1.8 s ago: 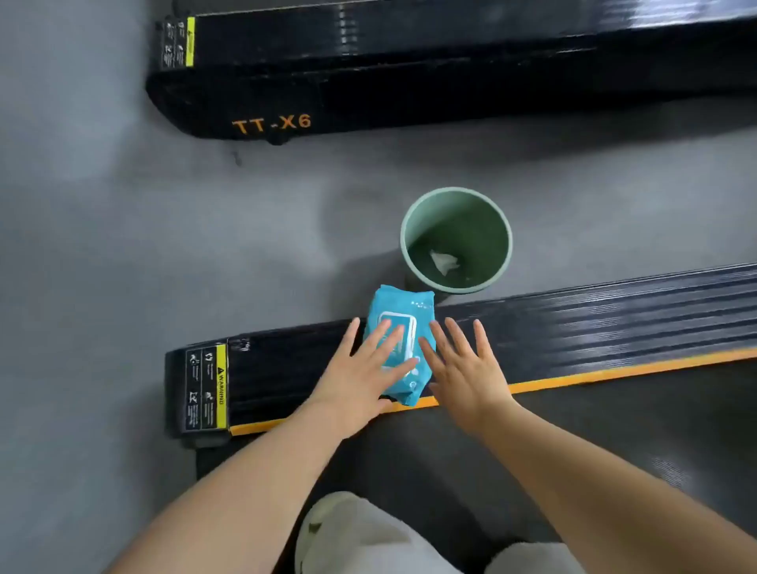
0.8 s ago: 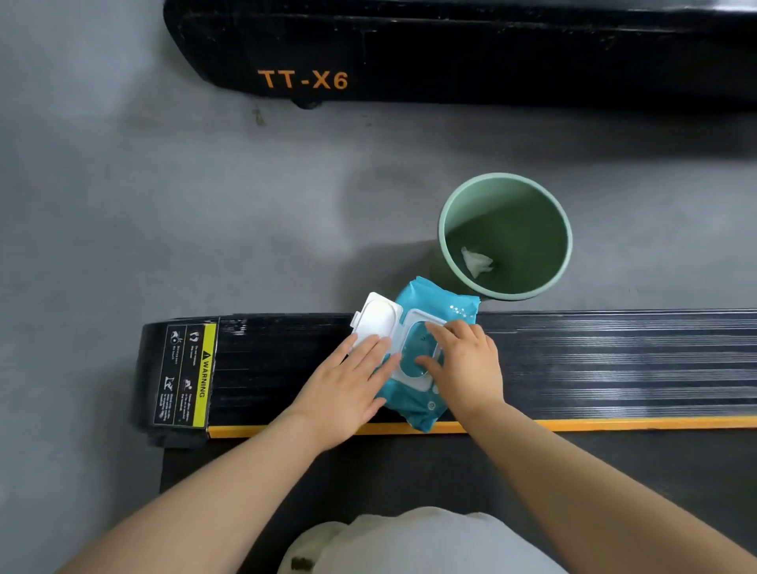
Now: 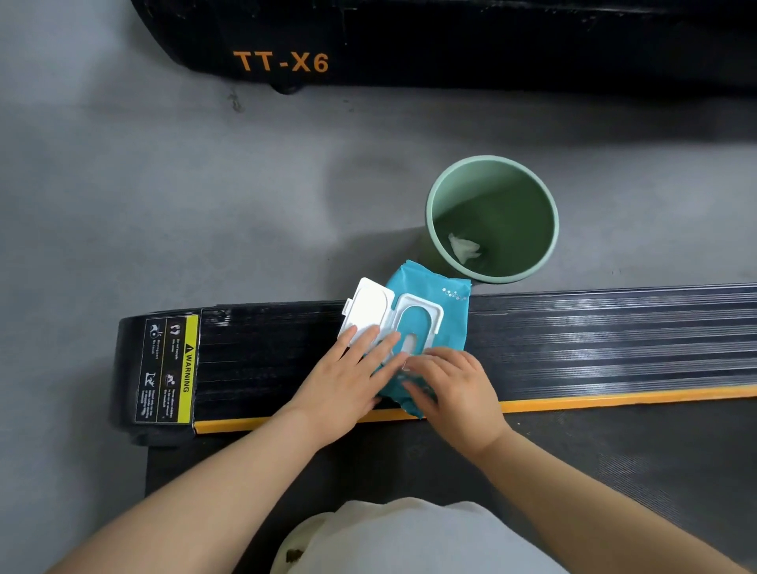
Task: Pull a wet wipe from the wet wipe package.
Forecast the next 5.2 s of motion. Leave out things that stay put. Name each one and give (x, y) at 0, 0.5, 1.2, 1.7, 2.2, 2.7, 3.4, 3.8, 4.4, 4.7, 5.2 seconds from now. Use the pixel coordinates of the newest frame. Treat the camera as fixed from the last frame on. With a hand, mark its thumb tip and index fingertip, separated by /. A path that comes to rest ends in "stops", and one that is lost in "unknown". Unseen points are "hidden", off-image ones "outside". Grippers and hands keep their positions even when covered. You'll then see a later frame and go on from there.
blue wet wipe package: (422, 335) (424, 334) (430, 336) (426, 337) (424, 336) (421, 335) (422, 333) (422, 330) (478, 343) (640, 311) (640, 311)
white wet wipe: (408, 344) (410, 347) (413, 351) (424, 335) (452, 344) (508, 339) (449, 354) (489, 351) (571, 404) hidden hidden
left hand: (385, 389)/(408, 341) (383, 388)/(416, 354) (383, 394)/(417, 357) (379, 395)/(417, 355) (382, 398)/(423, 361) (379, 402)/(395, 359) (418, 377)/(431, 338) (430, 411)/(445, 394) (507, 400)/(494, 265) unknown
right hand: (407, 377)/(408, 376) (417, 353)/(414, 343) (422, 346)/(422, 343) (435, 342)/(428, 325) (475, 361)/(469, 349) (527, 357)/(522, 341) (463, 392)/(456, 376) (504, 394)/(496, 376) (624, 529)/(617, 493) unknown

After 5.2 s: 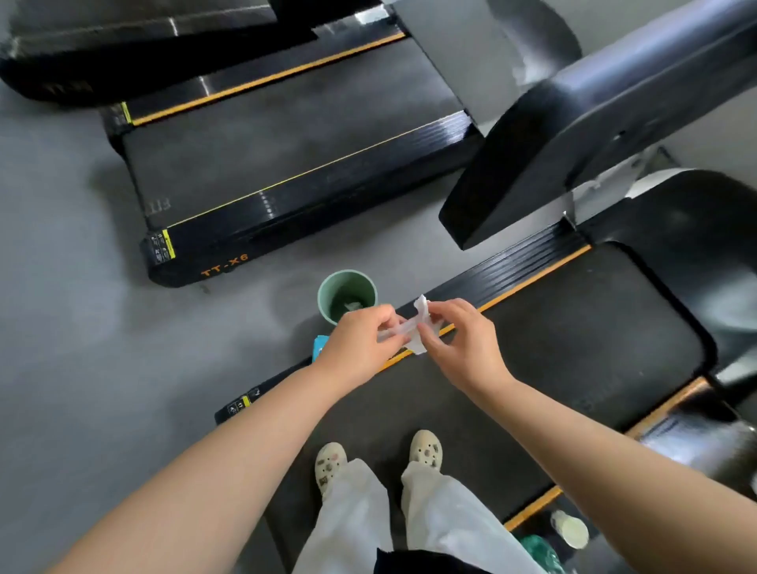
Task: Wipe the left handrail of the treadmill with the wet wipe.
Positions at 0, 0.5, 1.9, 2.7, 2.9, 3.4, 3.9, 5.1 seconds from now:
white wet wipe: (414, 327) (496, 328) (595, 322) (601, 318) (613, 324) (674, 326) (729, 263) outside
left hand: (412, 334)/(397, 341) (466, 312)/(465, 314) (592, 320)/(566, 292) (616, 334)/(596, 294) (575, 324)/(583, 287) (648, 309)/(657, 264) (692, 226)/(702, 229) outside
right hand: (417, 321)/(415, 310) (526, 320)/(540, 329) (620, 355)/(634, 357) (623, 345)/(624, 341) (644, 338)/(649, 333) (723, 318)/(732, 314) outside outside

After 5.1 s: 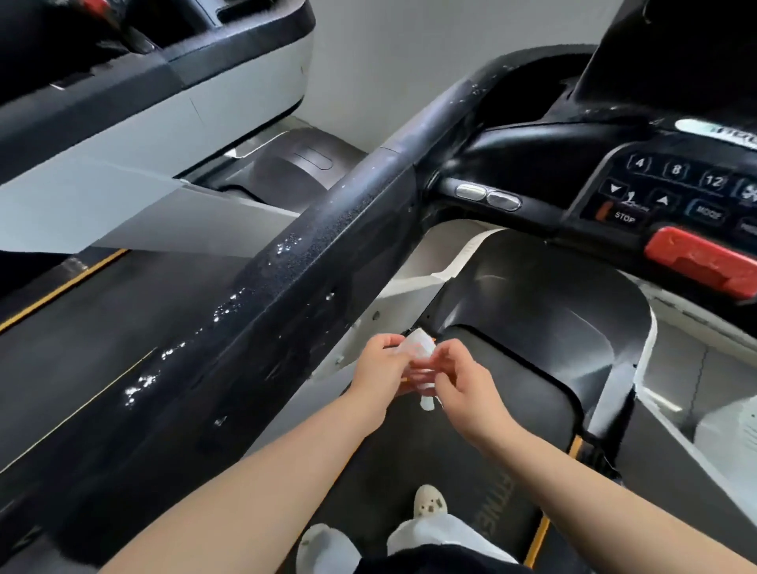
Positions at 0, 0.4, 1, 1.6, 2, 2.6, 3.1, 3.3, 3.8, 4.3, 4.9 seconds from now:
white wet wipe: (420, 353) (404, 349) (318, 325) (150, 360) (174, 349) (133, 383) (58, 464) (99, 416) (171, 380) (202, 326) (117, 380)
left hand: (412, 347)/(409, 337) (394, 334)/(399, 325) (304, 376)/(317, 335) (70, 507)/(84, 418) (53, 516)/(93, 417) (97, 498)/(80, 411) (73, 551)/(71, 460) (77, 548)/(71, 462) (76, 543)/(58, 442) (97, 501)/(87, 403) (100, 501)/(89, 402)
right hand: (440, 375)/(428, 366) (408, 358)/(411, 351) (322, 313)/(318, 308) (108, 393)/(155, 366) (131, 388)/(185, 356) (89, 445)/(136, 386) (14, 552)/(68, 478) (66, 479)/(112, 415) (143, 428)/(172, 361) (160, 365)/(210, 311) (81, 430)/(133, 386)

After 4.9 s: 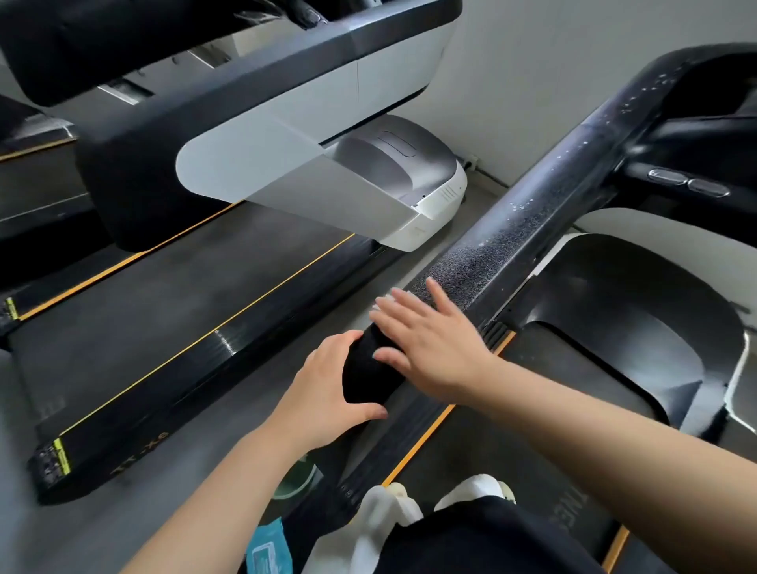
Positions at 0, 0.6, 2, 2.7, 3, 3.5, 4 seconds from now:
white wet wipe: (389, 307) (472, 263) (509, 197) (476, 249) (532, 202) (560, 193) (574, 156)
left hand: (389, 408)/(363, 323) (399, 399)/(376, 315) (462, 334)/(443, 294) (466, 324)/(453, 279) (468, 324)/(451, 282) (468, 325)/(449, 286) (518, 285)/(504, 240)
right hand: (376, 343)/(386, 316) (444, 285)/(460, 255) (502, 210)/(493, 201) (490, 297)/(462, 265) (534, 242)/(519, 213) (558, 225)/(546, 196) (579, 174)/(559, 158)

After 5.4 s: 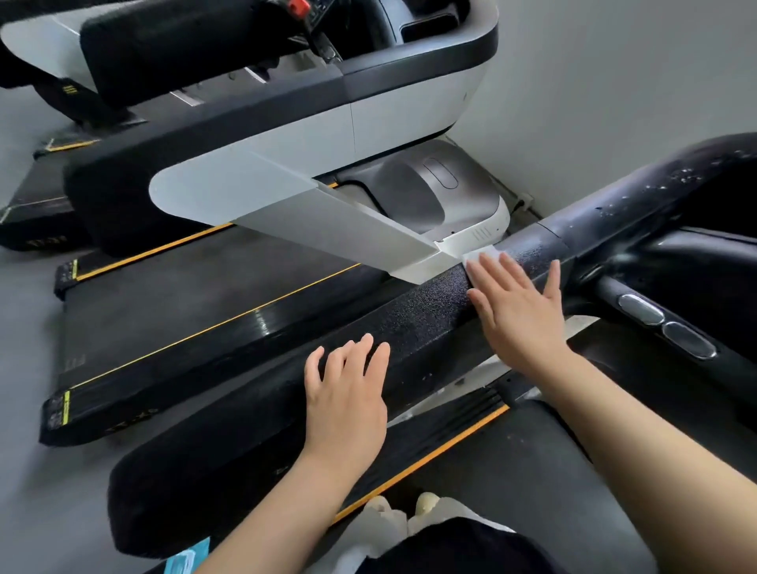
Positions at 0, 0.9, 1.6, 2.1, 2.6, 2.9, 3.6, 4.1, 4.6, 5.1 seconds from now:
white wet wipe: (481, 260) (477, 279) (541, 242) (534, 222) (585, 195) (555, 208) (636, 170) (618, 179) (571, 218) (578, 230)
left hand: (370, 418)/(377, 358) (408, 359)/(410, 313) (497, 314)/(490, 267) (523, 284)/(509, 233) (519, 293)/(503, 245) (534, 281)/(514, 226) (597, 241)/(586, 197) (596, 243)/(578, 191) (568, 262)/(547, 210) (563, 260)/(544, 211)
right hand: (469, 286)/(465, 259) (470, 315)/(467, 280) (524, 277)/(522, 249) (538, 237)/(516, 221) (582, 205)/(565, 195) (562, 225)/(533, 211) (627, 184)/(615, 170) (615, 188)/(589, 183) (565, 245)/(555, 232) (561, 252)/(552, 244)

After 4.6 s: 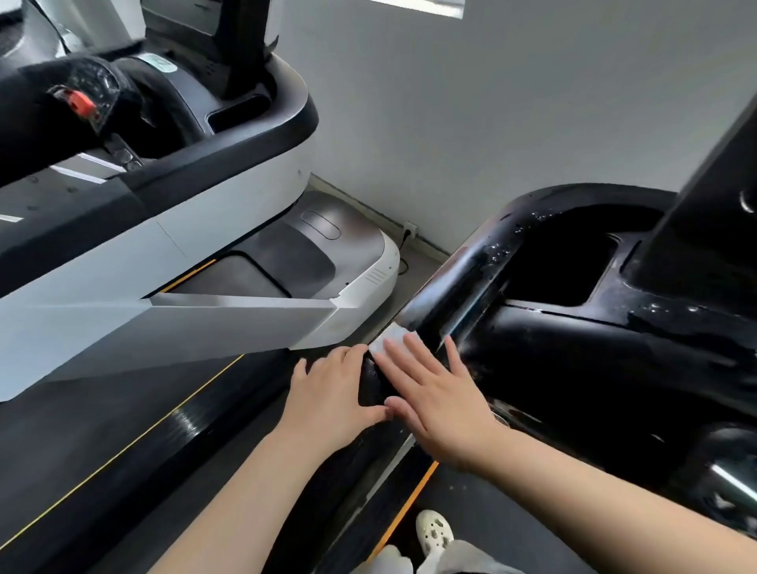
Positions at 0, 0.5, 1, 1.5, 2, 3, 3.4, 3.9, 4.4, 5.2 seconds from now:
white wet wipe: (392, 342) (401, 357) (434, 316) (450, 270) (471, 238) (505, 209) (480, 225) (494, 232) (536, 201) (501, 204)
left hand: (397, 399)/(368, 334) (393, 397)/(366, 335) (400, 398)/(369, 337) (442, 338)/(410, 291) (450, 336)/(424, 289) (452, 336)/(426, 283) (453, 337)/(426, 282) (453, 335)/(427, 279) (490, 278)/(466, 238) (505, 261)/(495, 230)
right hand: (387, 385)/(384, 353) (382, 401)/(384, 368) (418, 358)/(424, 309) (454, 297)/(440, 268) (471, 258)/(458, 239) (498, 221)/(489, 210) (481, 234)/(467, 225) (497, 260)/(485, 231) (531, 224)/(525, 198) (498, 215)/(489, 204)

